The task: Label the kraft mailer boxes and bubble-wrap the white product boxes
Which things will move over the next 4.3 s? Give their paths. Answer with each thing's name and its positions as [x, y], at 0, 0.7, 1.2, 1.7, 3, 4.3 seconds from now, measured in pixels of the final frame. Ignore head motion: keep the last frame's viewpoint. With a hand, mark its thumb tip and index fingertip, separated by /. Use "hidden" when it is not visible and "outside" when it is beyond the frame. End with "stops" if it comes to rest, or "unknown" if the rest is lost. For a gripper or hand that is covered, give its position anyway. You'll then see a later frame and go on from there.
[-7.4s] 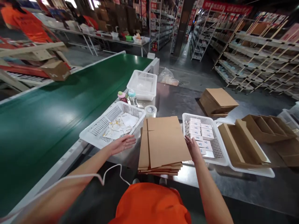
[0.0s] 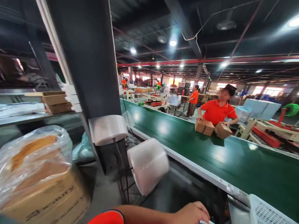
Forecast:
strip of white shipping labels: [204, 222] outside outside outside outside outside

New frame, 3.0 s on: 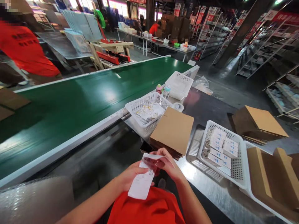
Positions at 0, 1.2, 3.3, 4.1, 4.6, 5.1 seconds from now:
strip of white shipping labels: [144, 177] [154, 163] [161, 141] [156, 149] [151, 143] [167, 160]
left hand: [151, 170]/[154, 164] [139, 178]/[145, 171] [121, 154]/[135, 142] [148, 157]/[147, 161] [154, 145]/[154, 147] [170, 156]/[169, 163]
right hand: [157, 162]/[159, 157] [184, 153]/[190, 146] [168, 137]/[167, 137] [172, 153]/[176, 149] [185, 144]/[182, 144] [169, 155]/[163, 149]

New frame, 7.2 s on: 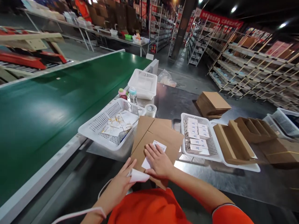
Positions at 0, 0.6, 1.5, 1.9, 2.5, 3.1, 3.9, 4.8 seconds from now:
strip of white shipping labels: [139, 176] [138, 175] [152, 175] [154, 184] [153, 179] [150, 167] [145, 173] [151, 157]
flat kraft mailer box: [156, 149] [153, 152] [202, 142] stops
flat kraft mailer box: [145, 124] [145, 124] [145, 124] [145, 124] [145, 124] [145, 124] [145, 124] [158, 136]
white shipping label: [154, 155] [150, 156] [201, 145] stops
white shipping label: hidden hidden hidden hidden hidden [150, 144] [153, 140] [159, 142]
left hand: [132, 179]/[139, 178] [133, 179]/[139, 174] [153, 170]/[138, 151] [156, 185]/[153, 173] [153, 175]/[149, 179] [150, 184]/[151, 185] [136, 184]/[134, 188] [152, 174]/[148, 173]
right hand: [144, 165]/[145, 145] [155, 181]/[155, 158] [205, 157]/[210, 148] [160, 185]/[155, 178] [158, 162]/[157, 164] [154, 131]/[154, 132] [143, 149]/[141, 137] [171, 149]/[177, 143]

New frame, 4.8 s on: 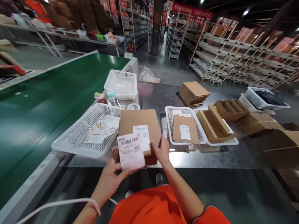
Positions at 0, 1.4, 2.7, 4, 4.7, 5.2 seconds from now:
strip of white shipping labels: [131, 152] [139, 152] [133, 148] [142, 145] [142, 158] [143, 160]
flat kraft mailer box: [140, 132] [183, 127] [183, 127] hidden hidden hidden
flat kraft mailer box: hidden [131, 137] [131, 137] hidden [189, 128] [189, 128]
white shipping label: [142, 137] [184, 130] [184, 130] hidden hidden hidden
white shipping label: hidden [143, 144] [141, 125] hidden [190, 120] [190, 120]
left hand: [132, 168]/[130, 169] [138, 157]/[137, 159] [130, 154]/[134, 155] [141, 150]/[142, 150] [139, 156]/[139, 153] [143, 153]/[141, 156]
right hand: [153, 141]/[160, 134] [139, 133]/[140, 134] [131, 131]/[129, 121] unknown

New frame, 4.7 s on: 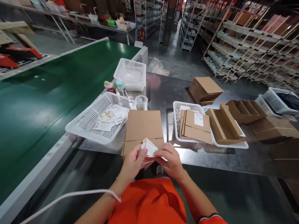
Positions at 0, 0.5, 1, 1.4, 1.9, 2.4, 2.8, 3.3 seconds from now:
strip of white shipping labels: [149, 151] [150, 154] [149, 144] [144, 140] [143, 149] [144, 146] [145, 142] [157, 160]
left hand: [147, 149]/[146, 146] [151, 147]/[148, 149] [144, 143]/[141, 151] [139, 136]/[138, 135] [144, 139]/[144, 138] [144, 148]/[142, 151] [144, 143]/[144, 147] [149, 163]/[145, 171]
right hand: [154, 156]/[153, 157] [152, 144]/[154, 145] [149, 128]/[152, 129] [144, 122]/[146, 125] [147, 135]/[148, 137] [147, 113]/[149, 115] [146, 110]/[146, 113] [146, 111]/[146, 109]

